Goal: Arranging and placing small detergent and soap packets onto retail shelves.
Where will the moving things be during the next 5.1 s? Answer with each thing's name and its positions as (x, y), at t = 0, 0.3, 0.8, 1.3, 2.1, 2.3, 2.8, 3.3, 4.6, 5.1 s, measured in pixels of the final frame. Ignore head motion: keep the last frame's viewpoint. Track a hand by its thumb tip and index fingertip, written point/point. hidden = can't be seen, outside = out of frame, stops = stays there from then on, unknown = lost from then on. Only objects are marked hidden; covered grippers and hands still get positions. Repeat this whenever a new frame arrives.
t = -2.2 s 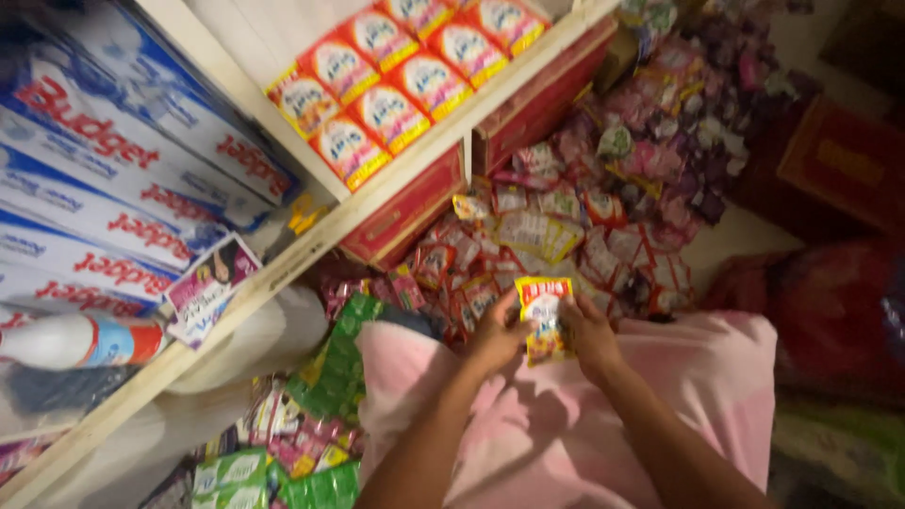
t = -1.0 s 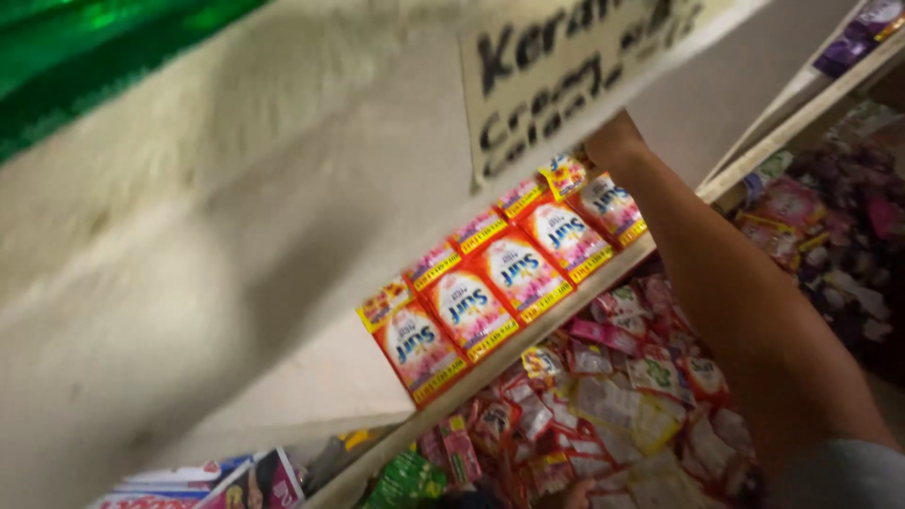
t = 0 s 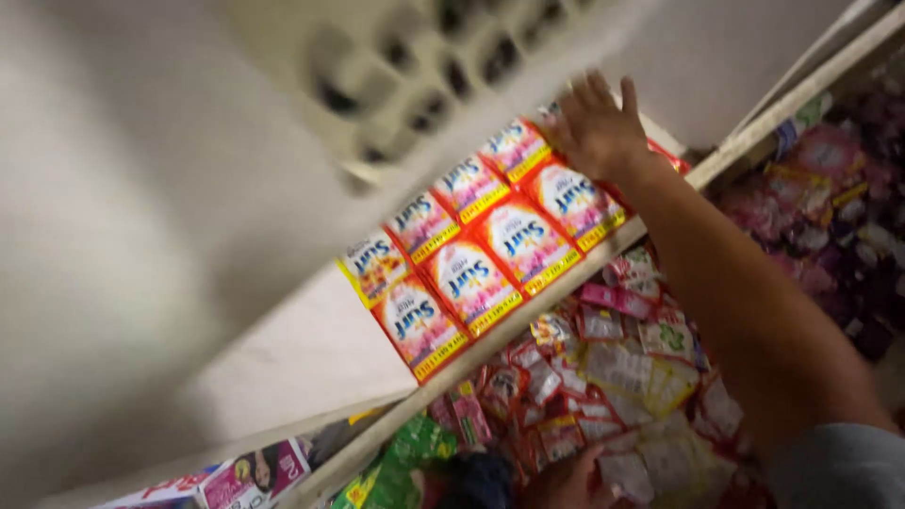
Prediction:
red Surf detergent sachet: (560, 440) (560, 440) (574, 460) (553, 444) (602, 455) (662, 439) outside outside outside outside
left hand: (615, 497)/(609, 447) outside/(611, 508) outside (584, 500)/(576, 487) (578, 488)/(572, 468) (597, 486)/(578, 465) outside/(624, 502) outside (636, 486)/(664, 489) outside/(655, 485)
right hand: (554, 134)/(562, 102) (651, 258)/(683, 227) (584, 452)/(583, 447) (545, 441)/(542, 433) (625, 446)/(633, 442) (670, 450)/(679, 450) outside outside (714, 504)/outside (690, 506)/outside

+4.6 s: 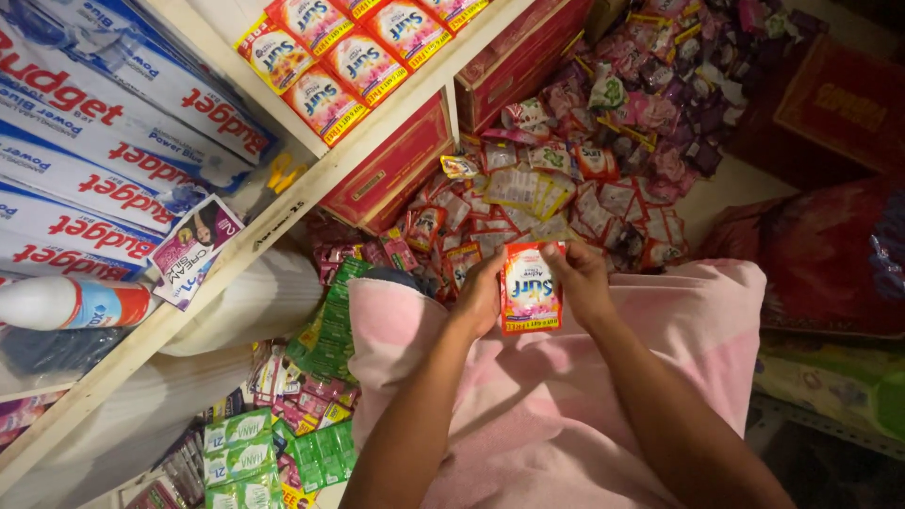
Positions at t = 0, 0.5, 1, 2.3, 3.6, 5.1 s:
red Surf detergent sachet: (532, 287) (529, 274) (528, 272) (408, 157) (306, 124) (324, 102)
left hand: (502, 247)/(526, 254) (513, 260)/(519, 250) (526, 289)/(520, 262) (444, 257)/(447, 245) (453, 263)/(460, 256) (447, 252)/(453, 248)
right hand: (553, 246)/(547, 264) (541, 258)/(550, 271) (539, 268)/(535, 264) (436, 128)/(436, 141) (326, 141)/(319, 101) (477, 283)/(476, 264)

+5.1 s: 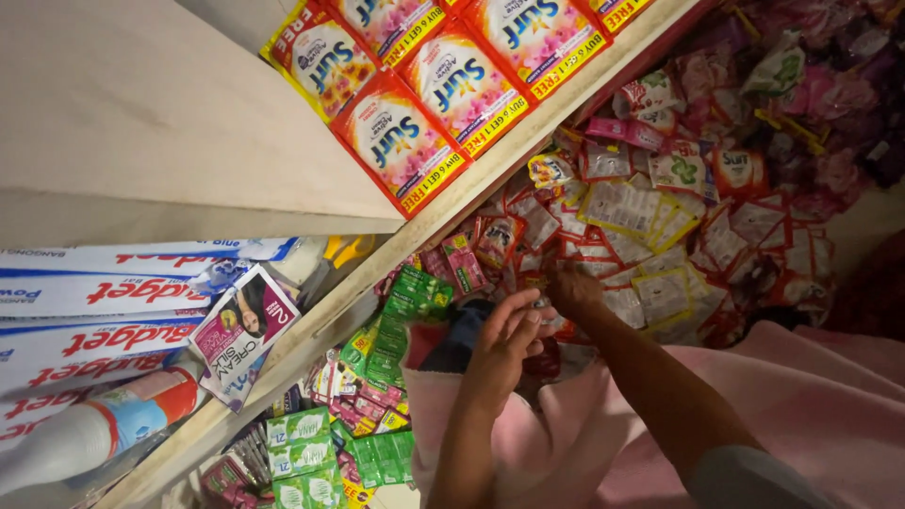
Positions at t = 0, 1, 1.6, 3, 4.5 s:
red Surf detergent sachet: hidden (567, 297) (599, 351) (673, 344) (690, 347)
left hand: (533, 312)/(537, 293) (525, 300)/(528, 282) (583, 355)/(588, 328) (616, 355)/(610, 331) (614, 342)/(613, 335)
right hand: (545, 289)/(546, 265) (582, 289)/(588, 272) (649, 407)/(646, 384) (695, 351)/(680, 324) (722, 360)/(696, 334)

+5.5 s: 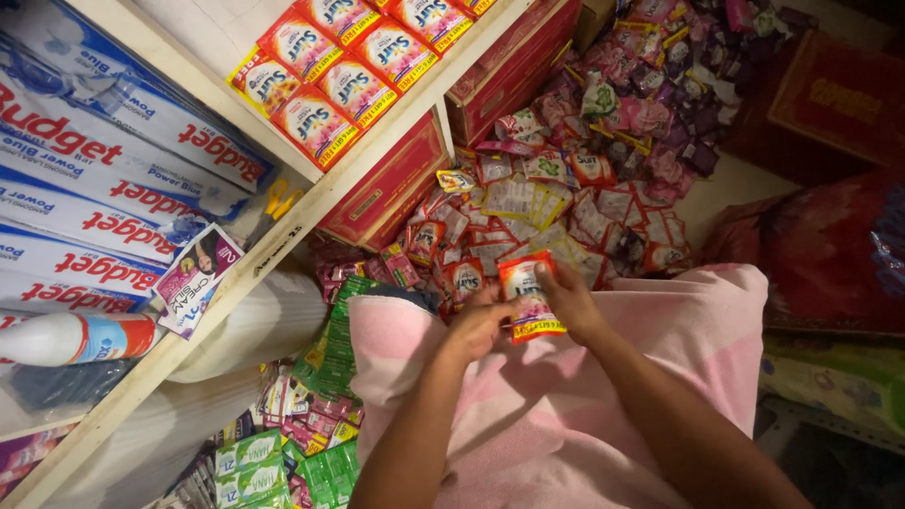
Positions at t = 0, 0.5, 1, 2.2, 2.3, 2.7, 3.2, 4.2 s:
red Surf detergent sachet: (533, 297) (528, 303) (525, 297) (532, 305) (532, 305) (493, 287) (394, 161) (247, 95)
left hand: (526, 303)/(524, 290) (519, 304)/(511, 283) (512, 296)/(507, 281) (505, 283)/(519, 281) (505, 282)/(518, 282) (452, 271)/(479, 269) (393, 252)/(415, 248) (405, 251)/(428, 249)
right hand: (539, 266)/(529, 277) (538, 269)/(530, 285) (537, 279)/(533, 286) (558, 269)/(549, 285) (558, 269)/(549, 284) (517, 247)/(507, 255) (416, 122)/(417, 135) (272, 108)/(278, 92)

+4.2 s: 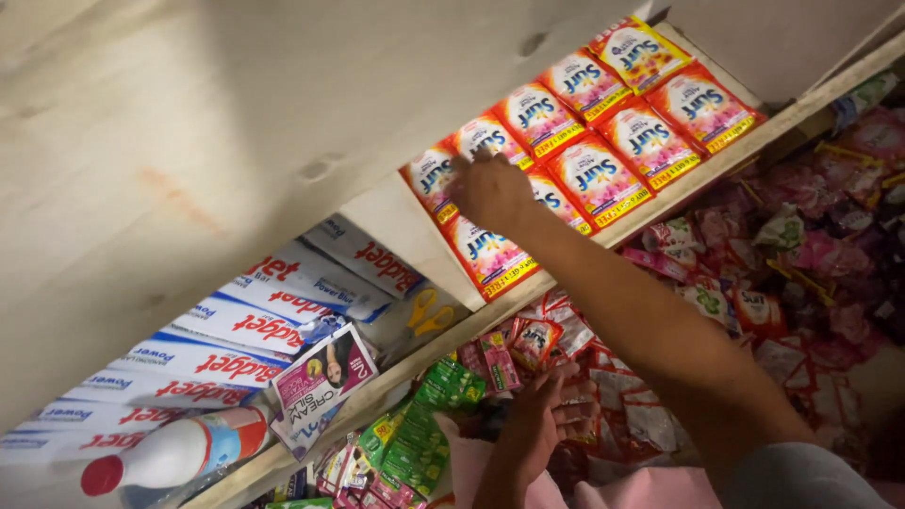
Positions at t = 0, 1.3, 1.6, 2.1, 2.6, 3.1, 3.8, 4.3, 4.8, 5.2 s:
red Surf detergent sachet: (440, 184) (430, 194) (462, 197) stops
red Surf detergent sachet: (592, 418) (592, 418) (592, 418) (592, 418) (576, 413) (585, 412) (678, 501) (671, 496) (658, 488) outside
left hand: (555, 374)/(574, 370) (559, 380)/(581, 377) (553, 380)/(572, 377) (556, 385)/(575, 381) (560, 382)/(576, 381) (562, 384)/(578, 381) (658, 499)/(655, 468) (646, 459)/(649, 451) (630, 441)/(634, 433) (674, 486)/(678, 471)
right hand: (451, 189)/(459, 171) (426, 201)/(427, 161) (449, 196)/(444, 163) (637, 338)/(642, 334) (583, 433)/(592, 429) (591, 407)/(595, 405) (709, 486)/(696, 474) (686, 493)/(675, 480) outside/(654, 498) (697, 464)/(690, 463)

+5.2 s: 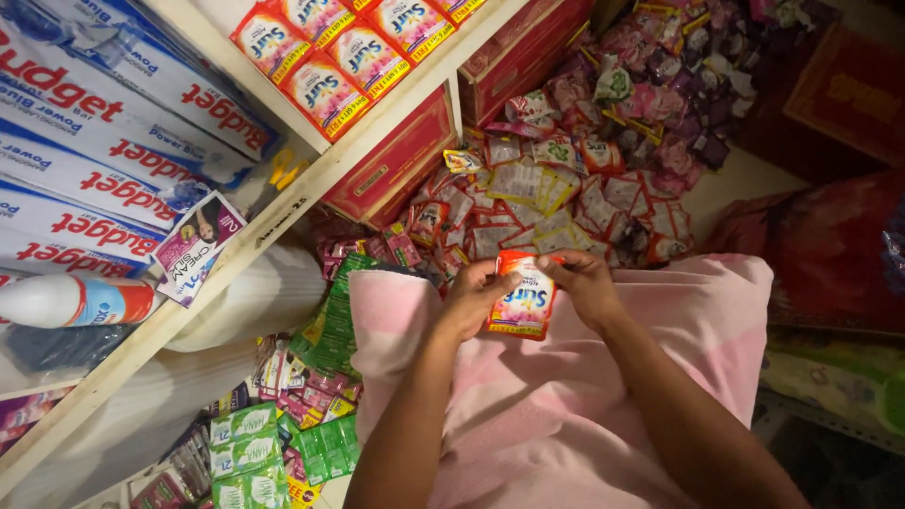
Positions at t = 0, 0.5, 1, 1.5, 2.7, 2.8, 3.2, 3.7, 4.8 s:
red Surf detergent sachet: (523, 294) (537, 282) (533, 292) (516, 275) (463, 196) (448, 160) (378, 73) (373, 74) (388, 79)
left hand: (516, 274)/(523, 268) (530, 290)/(531, 265) (523, 272)/(529, 271) (500, 256)/(506, 250) (435, 234)/(439, 224) (428, 232)/(434, 225) (450, 233)/(458, 232) (451, 233)/(458, 231) (438, 229)/(441, 225)
right hand: (540, 263)/(537, 266) (540, 270)/(537, 257) (543, 261)/(537, 257) (526, 289)/(520, 275) (480, 164)/(478, 173) (463, 126)/(468, 143) (379, 31)/(385, 43) (365, 33)/(365, 9) (511, 250)/(507, 242)

